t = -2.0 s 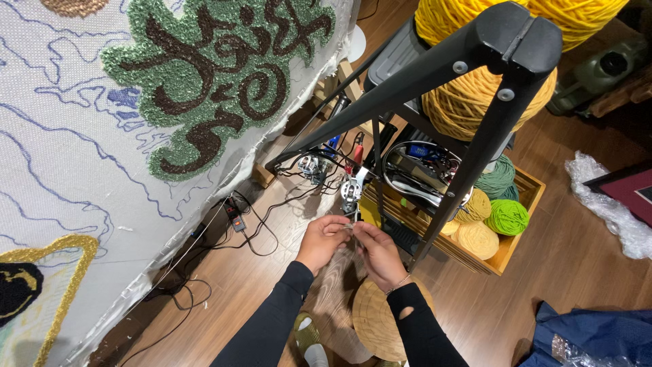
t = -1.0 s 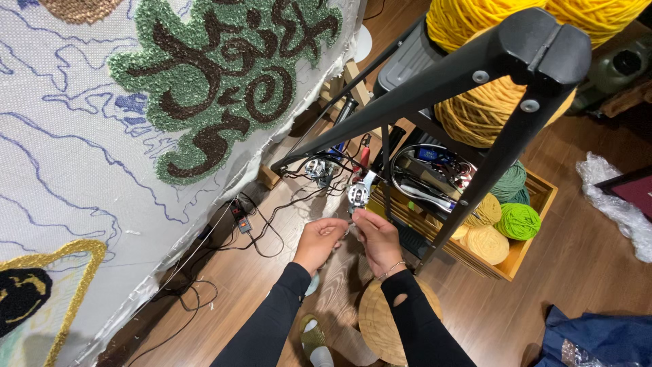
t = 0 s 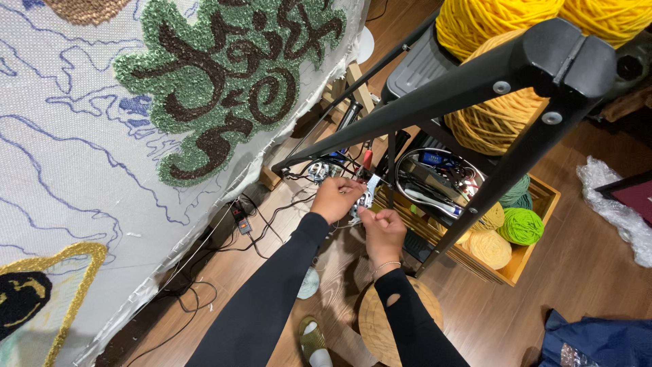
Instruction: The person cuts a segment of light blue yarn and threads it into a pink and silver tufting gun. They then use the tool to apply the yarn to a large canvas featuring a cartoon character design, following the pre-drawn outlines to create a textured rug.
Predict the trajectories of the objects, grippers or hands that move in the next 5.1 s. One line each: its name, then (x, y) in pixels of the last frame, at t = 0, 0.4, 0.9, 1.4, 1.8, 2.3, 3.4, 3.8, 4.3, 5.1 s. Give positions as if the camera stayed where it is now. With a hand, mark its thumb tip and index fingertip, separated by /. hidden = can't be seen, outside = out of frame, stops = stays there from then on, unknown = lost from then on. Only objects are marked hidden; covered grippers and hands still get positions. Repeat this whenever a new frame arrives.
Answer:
pink and silver tufting gun: (366, 194) (366, 194) (366, 194) (366, 194) (366, 194) (366, 194) (366, 194) (366, 194) (366, 194) (360, 212)
wire yarn threader with red and white tassel: hidden hidden hidden (332, 168) (317, 173) (285, 175) (179, 195) (138, 186) (150, 187) (150, 187)
strand of pale blue yarn: (348, 224) (347, 221) (343, 217) (346, 219) (363, 216) (344, 219) hidden hidden hidden (318, 244)
left hand: (362, 189)/(357, 189) (366, 184)/(363, 182) (355, 158)/(353, 154) (331, 175)/(334, 172) (317, 182)/(319, 179) (281, 181)/(283, 178) (168, 191)/(182, 190) (132, 221)/(163, 214) (198, 213)/(220, 208) (285, 236)/(300, 238)
right hand: (364, 213)/(375, 219) (362, 211)/(375, 217) (355, 211)/(363, 206) (356, 211)/(363, 202) (354, 211)/(365, 201) (355, 213)/(359, 209) (194, 188)/(197, 184) (73, 132)/(79, 129) (179, 165)/(187, 150) (381, 192)/(378, 193)

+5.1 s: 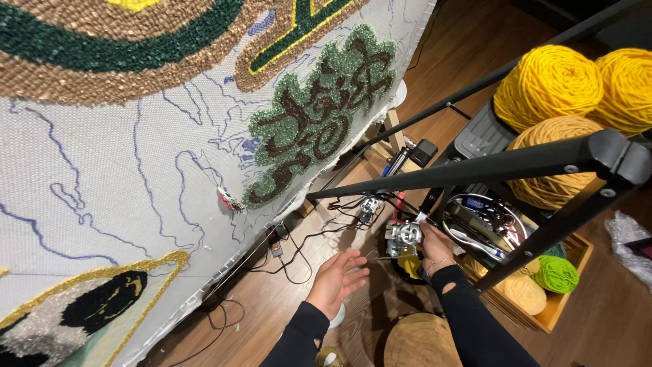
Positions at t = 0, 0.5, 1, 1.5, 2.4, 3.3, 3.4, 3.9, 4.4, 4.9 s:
pink and silver tufting gun: (403, 236) (408, 233) (402, 257) (403, 314) outside (444, 344) (446, 340) outside outside outside
strand of pale blue yarn: (379, 259) (379, 259) hidden hidden (459, 358) (446, 321) (436, 318) outside outside outside
left hand: (349, 251)/(358, 254) (340, 263)/(349, 266) (346, 270)/(354, 272) (389, 278)/(411, 252) outside outside outside outside outside outside
right hand: (423, 221)/(419, 221) (427, 210)/(422, 212) (426, 239)/(419, 245) (421, 293)/(417, 306) outside outside outside/(609, 363) outside outside unknown

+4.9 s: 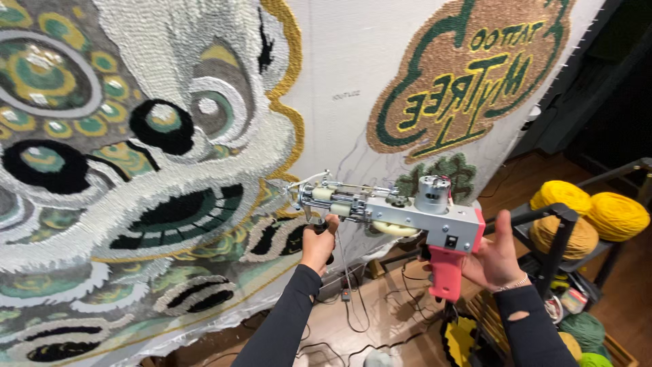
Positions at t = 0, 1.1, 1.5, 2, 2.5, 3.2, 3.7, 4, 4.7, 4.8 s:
pink and silver tufting gun: (402, 216) (371, 226) (338, 226) (343, 222) (345, 228) (358, 233) (360, 240) (359, 247) (354, 245) (354, 245)
strand of pale blue yarn: (309, 179) (298, 204) (280, 215) (285, 210) (287, 213) (296, 208) (301, 200) (304, 207) stops
left hand: (337, 217)/(340, 223) (316, 244)/(320, 239) (299, 237)/(301, 239) (303, 232)/(307, 233) (304, 235)/(306, 237) (313, 237)/(318, 235) (316, 232)/(322, 230) (319, 239)/(323, 238) stops
right hand: (502, 213)/(434, 217) (421, 230)/(410, 231) (405, 281)/(411, 286) (403, 279)/(407, 283) (413, 269)/(416, 272) (409, 279)/(402, 268) (366, 273)/(364, 272) (365, 277)/(366, 275) (355, 275)/(358, 274) (354, 275)/(358, 274)

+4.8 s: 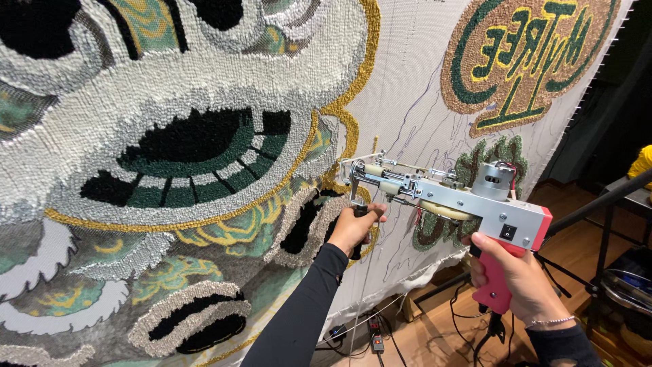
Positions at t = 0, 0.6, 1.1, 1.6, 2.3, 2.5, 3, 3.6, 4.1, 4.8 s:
pink and silver tufting gun: (453, 201) (445, 199) (421, 197) (411, 198) (416, 187) (418, 183) (420, 175) (423, 162) (426, 153) (428, 150)
strand of pale blue yarn: (360, 158) (358, 157) (354, 226) (350, 221) (360, 139) (351, 132) (349, 219) (353, 116) (350, 104) (352, 101)
left hand: (382, 209)/(382, 209) (377, 204)/(378, 208) (362, 194)/(360, 201) (353, 190)/(352, 194) (356, 181)/(356, 185) (358, 177)/(357, 179) (357, 171)/(357, 173) (358, 162)/(356, 164) (358, 154)/(357, 158) (359, 149)/(357, 154)
right hand: (476, 238)/(473, 243) (464, 235)/(465, 241) (426, 237)/(430, 243) (412, 236)/(420, 253) (418, 224)/(424, 237) (420, 220)/(424, 231) (423, 211)/(427, 219) (424, 198)/(427, 208) (426, 190)/(423, 200) (428, 188)/(425, 201)

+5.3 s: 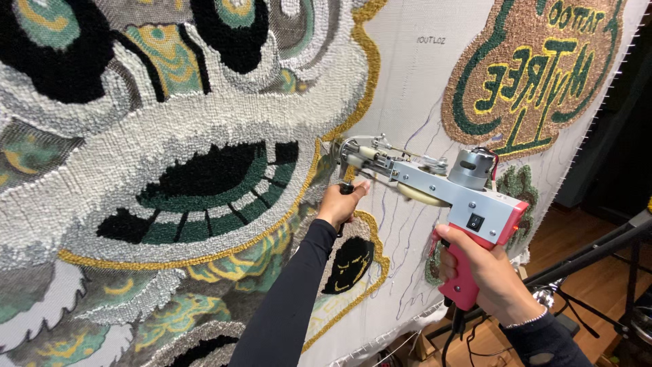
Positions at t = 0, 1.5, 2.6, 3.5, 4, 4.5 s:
pink and silver tufting gun: (438, 189) (482, 233) (462, 234) (442, 227) (427, 231) (421, 231)
strand of pale blue yarn: (364, 138) (384, 185) (368, 195) (373, 269) (363, 269) (371, 263)
left hand: (367, 185)/(365, 189) (408, 245)/(416, 245) (383, 256)/(387, 262) (368, 237)/(373, 236) (362, 239)/(364, 243) (360, 226)/(354, 236)
right hand: (443, 232)/(441, 241) (524, 277)/(494, 270) (499, 275)/(475, 277) (465, 269)/(468, 273) (445, 275)/(448, 283) (434, 277)/(435, 286)

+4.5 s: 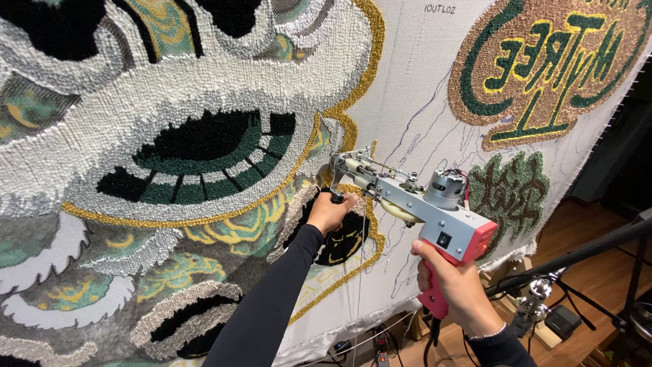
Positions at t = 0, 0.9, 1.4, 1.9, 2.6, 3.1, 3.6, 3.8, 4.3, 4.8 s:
pink and silver tufting gun: (414, 204) (414, 193) (417, 187) (420, 183) (423, 176) (424, 171) (425, 169) (425, 168) (431, 171) (479, 185)
strand of pale blue yarn: (363, 232) (359, 231) (355, 137) (353, 133) (351, 228) (354, 118) (345, 234) (355, 117) (355, 118) (376, 126)
left hand: (357, 197)/(351, 207) (356, 188)/(353, 189) (357, 180)/(355, 185) (357, 179)/(350, 185) (358, 173)/(353, 178) (358, 168)/(356, 173) (359, 164)/(355, 169) (360, 162)/(354, 173) (365, 169)/(364, 171) (398, 186)/(403, 189)
right hand: (418, 246)/(419, 255) (415, 233)/(416, 245) (416, 227)/(416, 240) (417, 224)/(415, 235) (422, 219)/(420, 231) (424, 213)/(418, 224) (423, 211)/(421, 223) (424, 211)/(421, 223) (430, 217)/(422, 225) (503, 235)/(477, 228)

